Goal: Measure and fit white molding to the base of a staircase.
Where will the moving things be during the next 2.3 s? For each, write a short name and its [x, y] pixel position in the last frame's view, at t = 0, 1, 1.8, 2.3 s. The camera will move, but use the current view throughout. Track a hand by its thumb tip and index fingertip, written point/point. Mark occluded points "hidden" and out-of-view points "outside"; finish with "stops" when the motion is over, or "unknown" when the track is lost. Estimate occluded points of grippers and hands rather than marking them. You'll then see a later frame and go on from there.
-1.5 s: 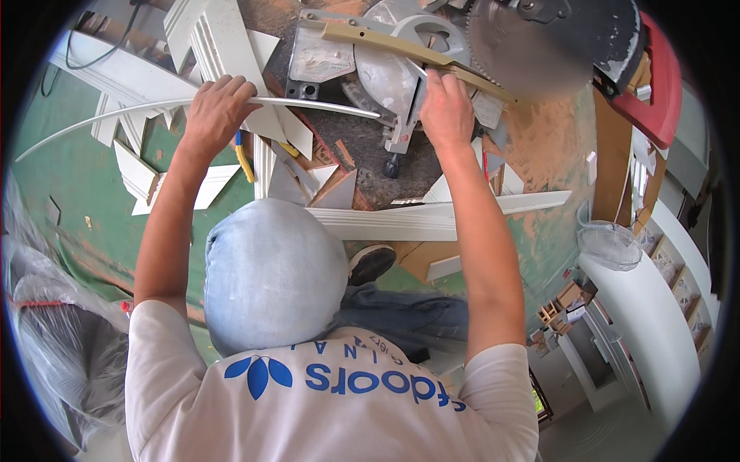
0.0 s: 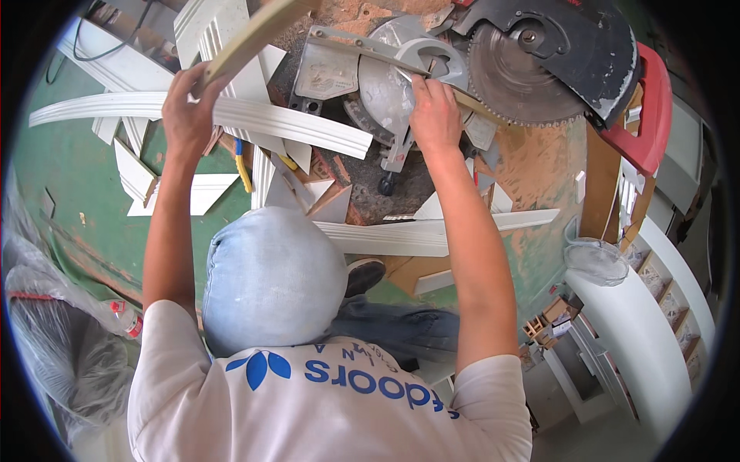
tan wooden board: [252, 40] [184, 95] [152, 120] [142, 131]
small white molding offcut: [406, 75] [396, 70] [386, 107] [387, 114]
left hand: [221, 78]/[209, 63] [177, 138]/[170, 130] [152, 156]/[145, 155] [151, 164]/[147, 160]
right hand: [421, 96]/[416, 78] [413, 89]/[411, 76] [408, 122]/[399, 105] [409, 131]/[402, 115]

